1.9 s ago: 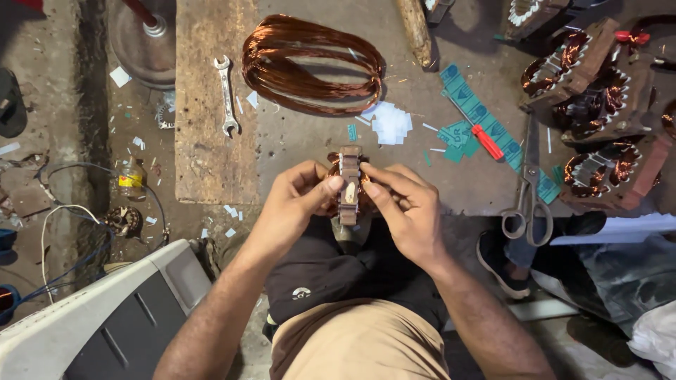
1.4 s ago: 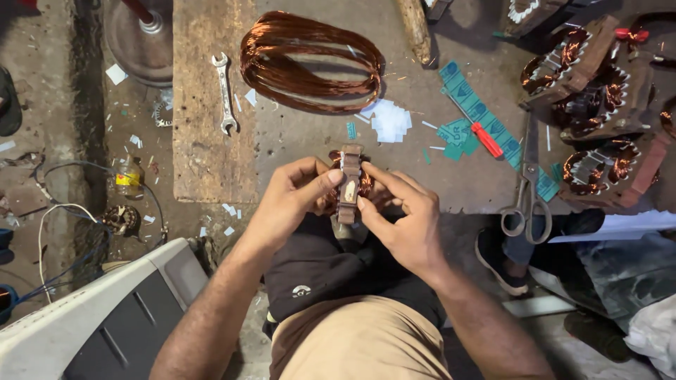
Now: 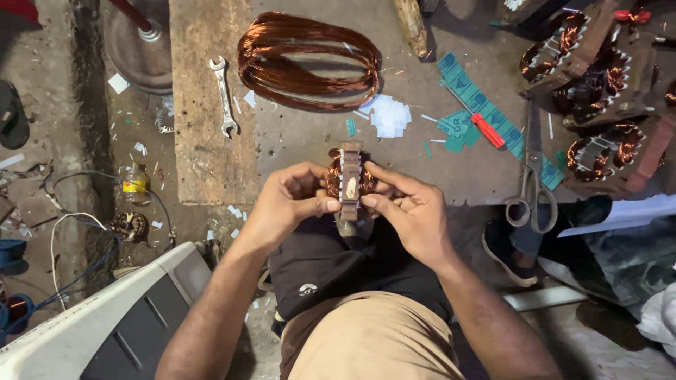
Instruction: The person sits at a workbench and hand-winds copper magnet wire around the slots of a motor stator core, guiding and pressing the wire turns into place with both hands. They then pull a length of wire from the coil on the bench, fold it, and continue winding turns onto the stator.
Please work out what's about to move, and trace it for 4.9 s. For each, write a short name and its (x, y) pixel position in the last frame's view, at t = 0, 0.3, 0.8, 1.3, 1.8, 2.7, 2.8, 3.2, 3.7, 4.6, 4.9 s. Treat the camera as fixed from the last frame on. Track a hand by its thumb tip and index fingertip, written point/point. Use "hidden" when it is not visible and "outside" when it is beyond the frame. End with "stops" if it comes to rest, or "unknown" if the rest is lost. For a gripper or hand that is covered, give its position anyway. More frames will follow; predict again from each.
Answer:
copper-wound stator: (351, 180) (350, 182) (349, 184) (352, 181) (350, 181) (352, 184) (351, 183) (353, 184) (352, 185) (358, 177) (529, 191)
left hand: (336, 207)/(337, 183) (337, 204)/(336, 184) (328, 157)/(330, 182) (332, 158)/(340, 178) (323, 161)/(336, 184) (331, 164)/(340, 183) (330, 164)/(341, 182) (342, 180)/(343, 187) (327, 167)/(333, 184) (342, 181)/(337, 189) (333, 166)/(330, 183)
right hand: (370, 199)/(368, 166) (372, 199)/(369, 164) (381, 177)/(375, 177) (370, 175)/(365, 182) (387, 181)/(377, 170) (371, 185)/(365, 192) (370, 183)/(363, 188) (370, 184)/(364, 195) (382, 181)/(366, 189) (364, 217)/(362, 184) (566, 254)/(565, 212)

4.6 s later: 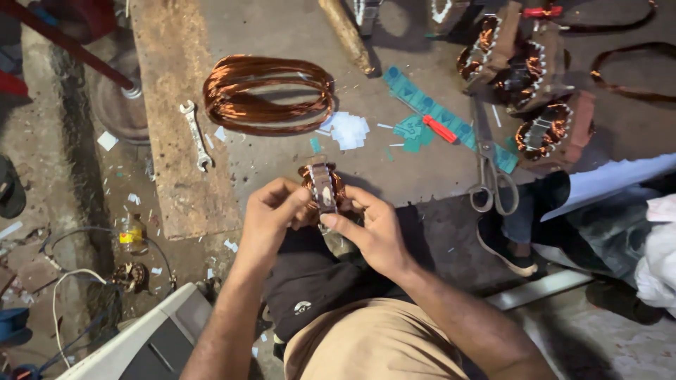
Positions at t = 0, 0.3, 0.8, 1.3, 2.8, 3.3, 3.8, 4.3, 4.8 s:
copper-wound stator: (322, 188) (459, 168) (624, 36) (568, 49) stops
bare stator core with white slot liners: hidden hidden hidden hidden (335, 162) (297, 198) (306, 199) (306, 197) (300, 199)
left hand: (307, 193)/(305, 202) (298, 182)/(299, 198) (311, 181)/(300, 189) (308, 183)/(298, 190) (289, 187)/(285, 190) (307, 217)/(272, 192) (311, 220)/(281, 193) (313, 212)/(281, 193) (282, 129)/(277, 118)
right hand: (329, 220)/(324, 193) (501, 218)/(495, 182) (640, 47)/(644, 45) (635, 50)/(659, 29) (358, 149)/(347, 129) (323, 184)/(313, 163) (361, 188)/(357, 180) stops

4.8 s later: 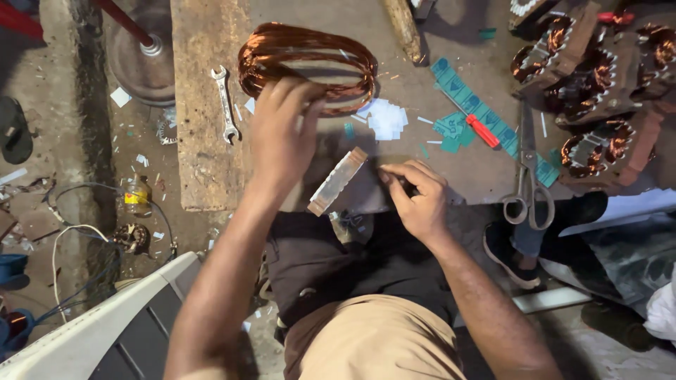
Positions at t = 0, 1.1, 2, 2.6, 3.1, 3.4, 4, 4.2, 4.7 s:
small copper wire loop: hidden (394, 148) (391, 276) (385, 306) (378, 226) (355, 231) (357, 217) (364, 222) (421, 236)
left hand: (320, 103)/(318, 91) (336, 145)/(324, 128) (294, 283)/(301, 280) (311, 242)/(315, 266) (304, 209)/(317, 234) (315, 205)/(327, 231) (344, 233)/(351, 231) (342, 229)/(344, 208) (310, 164)/(299, 136)
right hand: (389, 178)/(385, 168) (426, 172)/(426, 132) (499, 296)/(482, 293) (473, 288)/(453, 297) (454, 216)/(433, 206) (374, 252)/(368, 236) (362, 255)/(360, 239) (370, 252)/(373, 241) (415, 259)/(421, 249)

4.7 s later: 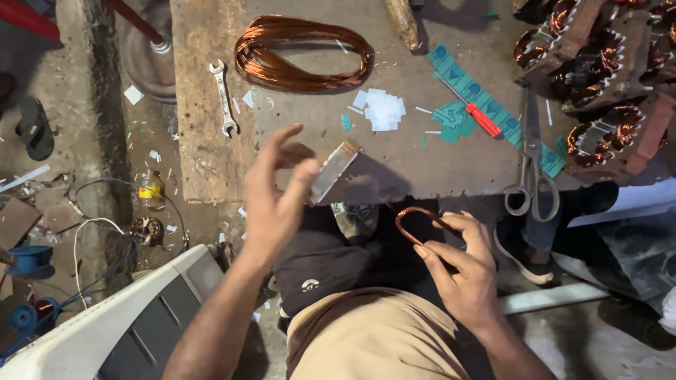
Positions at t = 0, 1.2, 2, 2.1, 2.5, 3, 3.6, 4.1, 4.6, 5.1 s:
small copper wire loop: (425, 227) (358, 175) (356, 176) (358, 176) (354, 187) (354, 188) (356, 188) (359, 191) (376, 200) (362, 192)
left hand: (308, 155)/(298, 127) (314, 170)/(315, 172) (322, 183)/(325, 176) (322, 179)/(324, 173) (319, 178)/(314, 167) (324, 171)/(328, 159) (320, 170)/(331, 158) (323, 168)/(331, 158) (326, 168)/(330, 158) (255, 157)/(238, 148)
right hand: (419, 249)/(425, 240) (347, 202)/(350, 190) (350, 199)/(353, 189) (348, 198)/(350, 190) (378, 189)/(369, 181) (365, 185)/(358, 176) (363, 184)/(360, 175) (373, 186)/(364, 175) (447, 152)/(448, 139) (444, 204)/(444, 195)

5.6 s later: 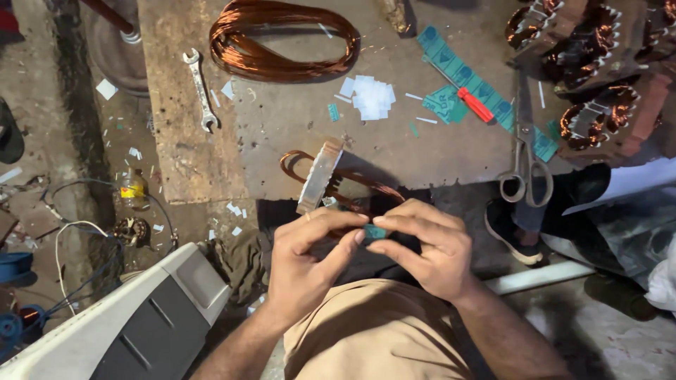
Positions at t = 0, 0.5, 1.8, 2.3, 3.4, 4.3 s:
small copper wire loop: (346, 186) (346, 186) (341, 180) (366, 189) (351, 179) (351, 179)
small green insulation paper piece: (375, 232) (365, 205) hidden hidden hidden hidden
small green insulation paper piece: hidden hidden hidden hidden (421, 179) (375, 241)
left hand: (361, 238)/(362, 221) (308, 223)/(305, 218) (308, 159)/(312, 149) (304, 155)/(306, 145) (340, 237)/(338, 227) (366, 245)/(363, 233)
right hand: (377, 239)/(381, 221) (368, 225)/(373, 211) (346, 175)/(341, 162) (438, 120)/(441, 101) (427, 191)/(429, 176) (377, 249)/(381, 228)

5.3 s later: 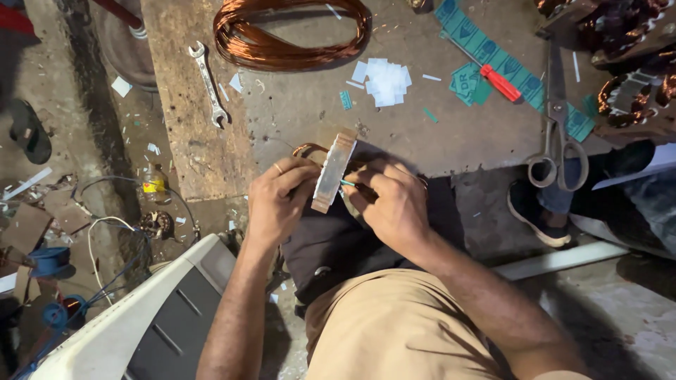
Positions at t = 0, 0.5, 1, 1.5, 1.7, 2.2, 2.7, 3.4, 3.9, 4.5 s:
bare stator core with white slot liners: (334, 171) (333, 170) (333, 169) (334, 169) (337, 169) (336, 170) (338, 170) (338, 168) (354, 154) (354, 154)
small copper wire loop: (356, 169) (356, 169) (356, 169) (379, 183) (387, 182) (396, 190) (398, 191) (396, 190) (433, 213) (462, 180)
left hand: (313, 181)/(316, 170) (311, 180)/(316, 169) (313, 178)/(317, 166) (307, 153)/(308, 137) (318, 154)/(322, 144) (324, 166)/(329, 155) (360, 171)/(332, 146) (320, 160)/(326, 154) (489, 200)/(479, 189) (490, 156)/(469, 149)
right hand: (348, 190)/(352, 178) (348, 188)/(351, 179) (352, 196)/(346, 182) (417, 198)/(408, 197) (441, 192)/(435, 189) (462, 209)/(452, 201) (460, 211)/(464, 208) (460, 205)/(464, 198) (474, 211)/(477, 211) (403, 209)/(400, 206)

